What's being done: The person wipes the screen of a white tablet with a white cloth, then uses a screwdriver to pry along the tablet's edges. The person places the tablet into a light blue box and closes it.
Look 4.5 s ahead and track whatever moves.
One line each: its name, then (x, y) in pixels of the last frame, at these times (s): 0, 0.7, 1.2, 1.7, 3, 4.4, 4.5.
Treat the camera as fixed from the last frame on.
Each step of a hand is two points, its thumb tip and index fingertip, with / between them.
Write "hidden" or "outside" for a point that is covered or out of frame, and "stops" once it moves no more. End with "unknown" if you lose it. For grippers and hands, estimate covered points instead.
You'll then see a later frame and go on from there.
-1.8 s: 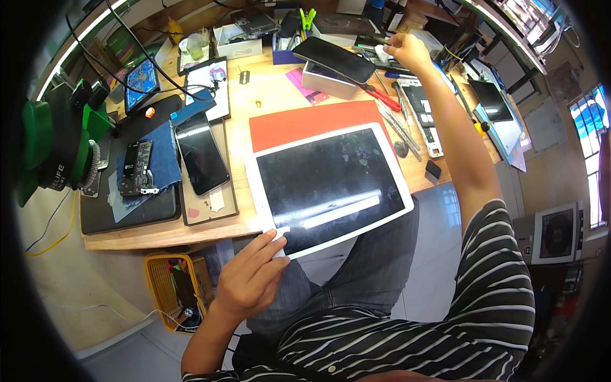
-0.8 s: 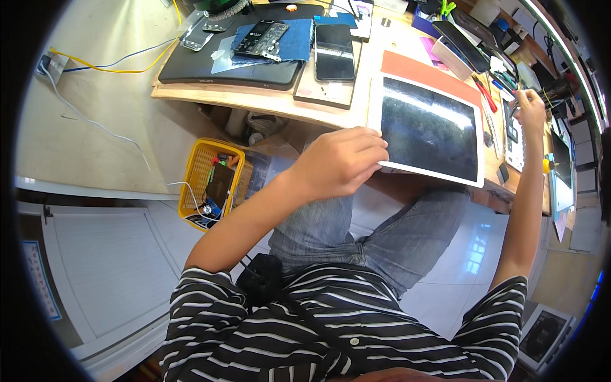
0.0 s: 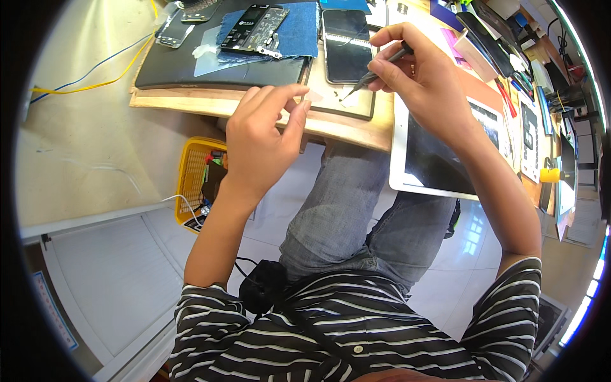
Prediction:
white tablet with lift-up front glass: (437, 160) (437, 160) (437, 160) (437, 160) (437, 160) (452, 141) (452, 141)
precision screwdriver: (378, 70) (387, 60) (470, 58) (533, 192) (534, 167) (524, 169) (524, 171)
left hand: (306, 104)/(307, 88) (339, 102)/(337, 84) (411, 75)/(401, 68) (463, 88)/(459, 84) (491, 152)/(492, 138) (425, 188)/(454, 166) (425, 187)/(452, 167)
right hand: (374, 65)/(377, 49) (390, 53)/(395, 38) (469, 50)/(473, 41) (545, 192)/(546, 185) (541, 171)/(560, 149) (532, 173)/(544, 161) (532, 176)/(544, 164)

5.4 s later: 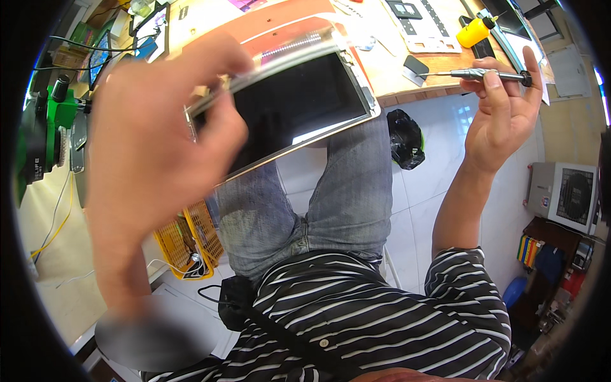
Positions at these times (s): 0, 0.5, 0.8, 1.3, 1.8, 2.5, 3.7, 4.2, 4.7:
white tablet with lift-up front glass: (284, 105) (278, 101) (275, 104) (283, 93) (288, 88) (279, 91) (287, 90) (284, 90) (293, 93)
precision screwdriver: (479, 74) (434, 85) (409, 65) (233, 55) (171, 41) (169, 56) (155, 77) stops
left hand: (203, 99)/(224, 69) outside outside (111, 27)/(124, 9) (157, 57)/(167, 33) (158, 56)/(170, 42) (169, 51)/(174, 40) (163, 62)/(170, 46) (168, 64)/(174, 42)
right hand: (488, 73)/(518, 48) (428, 88)/(459, 34) (410, 65)/outside (239, 51)/outside (168, 42)/(151, 11) (162, 44)/(153, 19) (152, 60)/(136, 50) (147, 67)/(151, 57) (146, 68)/(158, 38)

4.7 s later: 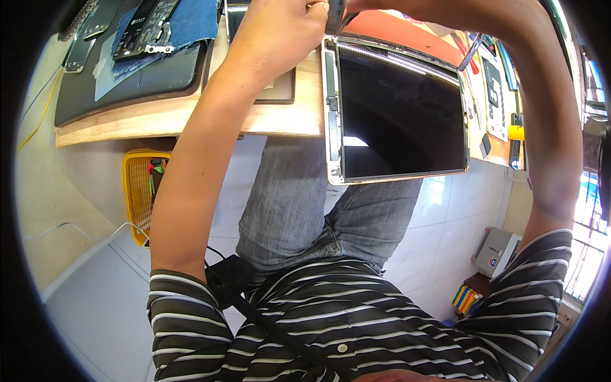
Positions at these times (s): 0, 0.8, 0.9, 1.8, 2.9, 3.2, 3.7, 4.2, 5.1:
precision screwdriver: (349, 17) (348, 8) (354, 16) (336, 19) (348, 19) (347, 20) (523, 74) (498, 70) (468, 56)
left hand: (321, 4)/outside (315, 6)/outside (323, 6)/outside (314, 8)/outside (312, 7)/outside (311, 9)/outside outside outside (320, 14)/outside
right hand: (362, 1)/outside (367, 2)/outside (374, 7)/outside outside outside outside (541, 90)/(538, 57) (509, 77)/(502, 72) (479, 58)/(469, 53)

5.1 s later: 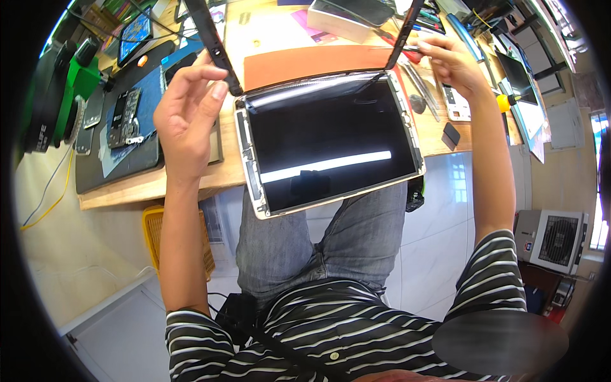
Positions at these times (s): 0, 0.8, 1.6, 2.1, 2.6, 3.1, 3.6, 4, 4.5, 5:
white tablet with lift-up front glass: (329, 139) (325, 141) (318, 142) stops
precision screwdriver: (412, 48) (370, 58) (301, 54) (301, 58) (302, 58) (301, 55) (296, 56) stops
left hand: (220, 85)/(219, 71) (255, 101)/(248, 75) (257, 89)/(252, 80) (258, 92)/(254, 85) (257, 92)/(255, 83) (256, 87)/(254, 78) (256, 87)/(255, 78) (257, 89)/(255, 79) stops
right hand: (423, 45)/(414, 44) (384, 48)/(378, 44) (301, 46)/(309, 42) (298, 52)/(304, 45) (300, 52)/(306, 45) (301, 49)/(309, 41) (303, 52)/(302, 44) (302, 51)/(300, 42) (302, 54)/(301, 44) (301, 54)/(305, 47)

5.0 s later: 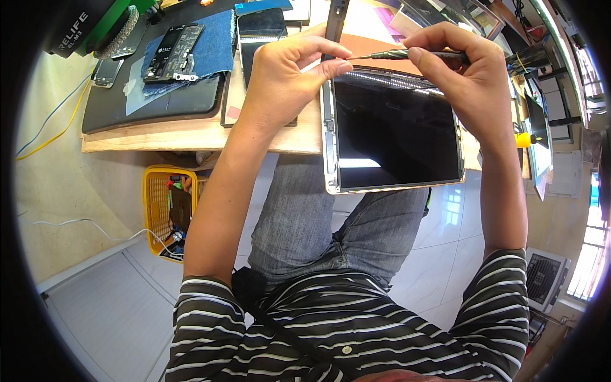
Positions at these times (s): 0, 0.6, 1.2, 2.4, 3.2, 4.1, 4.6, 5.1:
white tablet with lift-up front glass: (394, 130) (394, 129) (393, 130) (391, 128) (375, 129) (369, 112) (366, 118) (373, 124)
precision screwdriver: (407, 54) (412, 53) (411, 50) (430, 86) (381, 174) (356, 185) (360, 184) (364, 179)
left hand: (349, 69)/(344, 57) (342, 57)/(342, 53) (342, 58)/(341, 54) (336, 56)/(340, 53) (341, 50)/(345, 51) (345, 50)/(343, 50) (335, 41)/(330, 44) (335, 35)/(335, 39)
right hand: (416, 53)/(412, 47) (425, 52)/(420, 46) (418, 48)/(416, 44) (440, 73)/(438, 64) (398, 175)/(381, 166) (374, 187)/(349, 165) (377, 186)/(375, 167) (376, 193)/(405, 175)

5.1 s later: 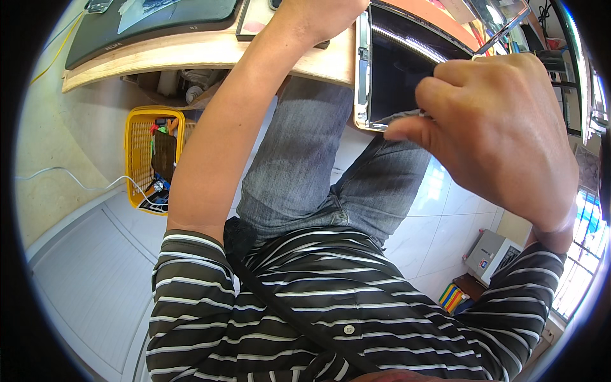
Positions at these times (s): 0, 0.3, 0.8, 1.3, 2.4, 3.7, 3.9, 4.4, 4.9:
white tablet with lift-up front glass: (406, 67) (406, 64) (406, 65) (400, 57) (423, 78) (396, 89) (393, 87) (403, 89) (413, 89)
precision screwdriver: (405, 116) (405, 114) (399, 118) (412, 112) outside (528, 145) (524, 143) (523, 80) (515, 65)
right hand: (415, 134)/(452, 117) (411, 129)/(452, 112) (412, 130)/(443, 112) (423, 122)/(444, 105) outside (528, 148)/(531, 143) (526, 146)/(529, 143) (525, 86)/(525, 83) (518, 71)/(516, 67)

